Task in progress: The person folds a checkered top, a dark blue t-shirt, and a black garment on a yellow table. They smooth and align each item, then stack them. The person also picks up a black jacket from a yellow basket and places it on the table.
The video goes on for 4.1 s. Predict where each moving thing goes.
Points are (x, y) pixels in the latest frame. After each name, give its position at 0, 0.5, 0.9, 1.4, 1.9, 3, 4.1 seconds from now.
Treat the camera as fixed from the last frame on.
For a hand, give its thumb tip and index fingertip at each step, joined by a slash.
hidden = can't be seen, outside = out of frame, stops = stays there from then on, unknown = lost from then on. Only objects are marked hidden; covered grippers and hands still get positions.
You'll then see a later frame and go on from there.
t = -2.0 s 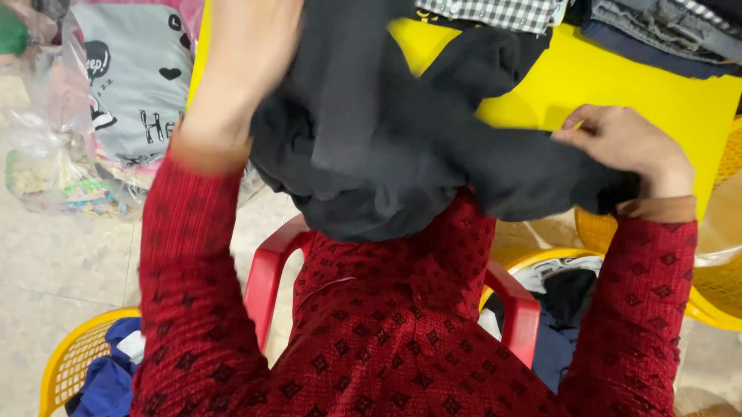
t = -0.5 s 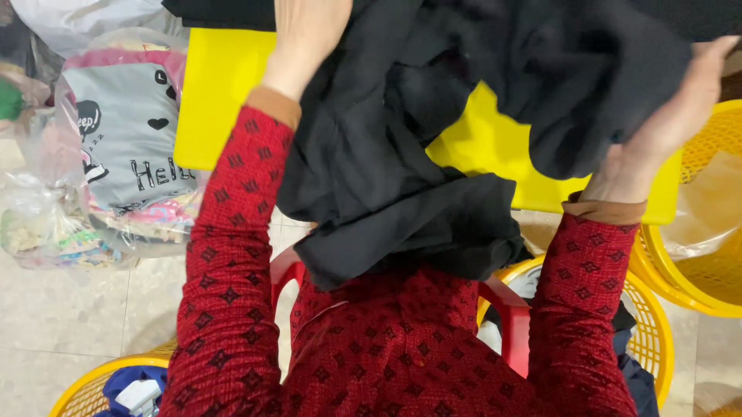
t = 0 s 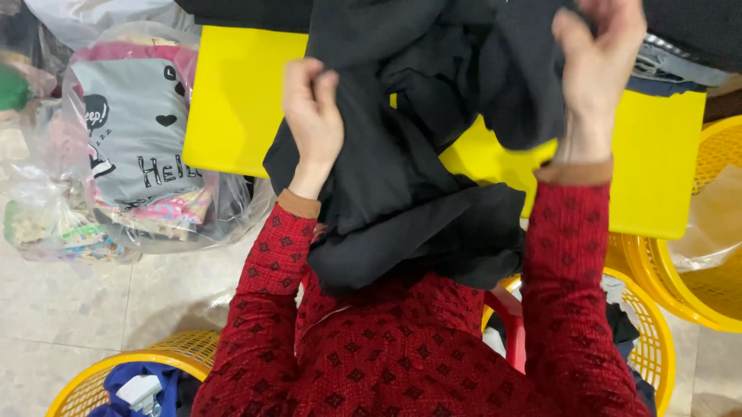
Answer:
black jacket: (406, 127) (382, 121) (382, 118) (390, 111) (417, 91) (423, 152) (426, 119)
left hand: (328, 71)/(319, 67) (280, 41)/(256, 38) (270, 38)/(267, 31) (293, 4)/(274, 6) outside/(259, 4) (305, 303)/(305, 283) (298, 43)/(283, 36)

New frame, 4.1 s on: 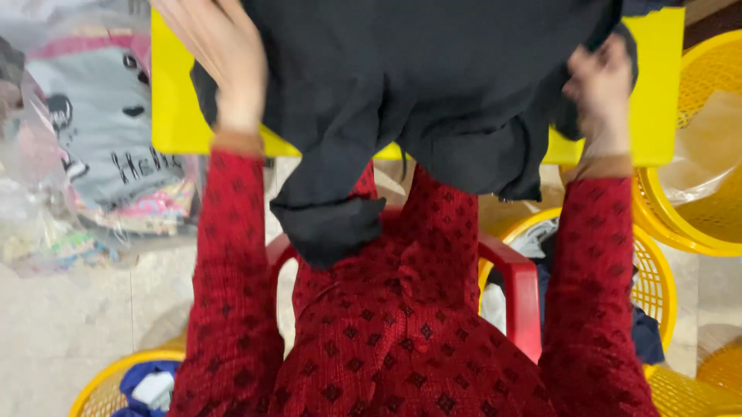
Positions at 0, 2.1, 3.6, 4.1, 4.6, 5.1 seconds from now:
black jacket: (406, 81) (414, 81) (436, 93) (448, 97) (393, 75) (384, 78)
right hand: (580, 51)/(590, 47) (521, 104)/(517, 91) (504, 231)/(518, 199) (561, 178)/(569, 153) (551, 127)/(574, 117) outside

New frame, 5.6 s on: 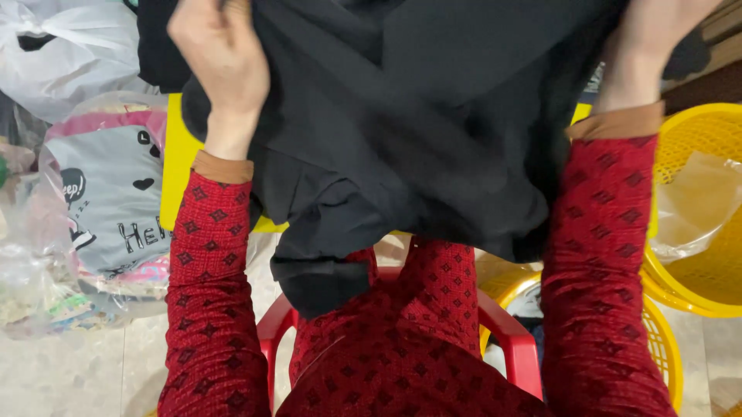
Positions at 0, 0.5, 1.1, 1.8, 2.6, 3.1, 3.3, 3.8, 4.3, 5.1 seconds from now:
black jacket: (400, 122) (399, 115) (352, 110) (378, 116) (392, 118) (406, 121) (418, 123) (418, 134) (423, 153) (424, 150)
left hand: outside/(235, 5) outside (478, 108)/(482, 104) (583, 149)/(592, 133) (510, 89)/(509, 87) (599, 158)/(630, 131) (551, 227)/(565, 191) (528, 254)/(518, 242) (481, 60)/(475, 58) (355, 185)/(328, 171)

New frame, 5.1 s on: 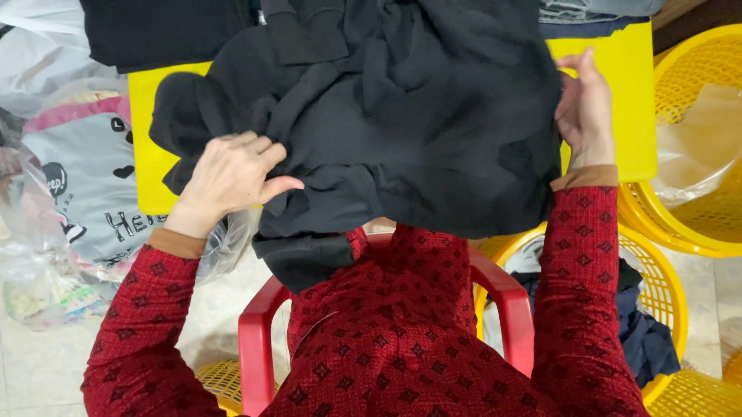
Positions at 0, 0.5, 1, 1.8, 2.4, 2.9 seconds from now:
left hand: (297, 168)/(266, 157) (362, 87)/(375, 65) (253, 40)/(245, 14) (253, 135)/(251, 133) (508, 96)/(498, 42) (549, 75)/(536, 65)
right hand: (585, 59)/(562, 63) (552, 28)/(541, 15) (619, 1)/outside (546, 67)/(560, 40) (558, 56)/(584, 34) (551, 197)/(557, 190)

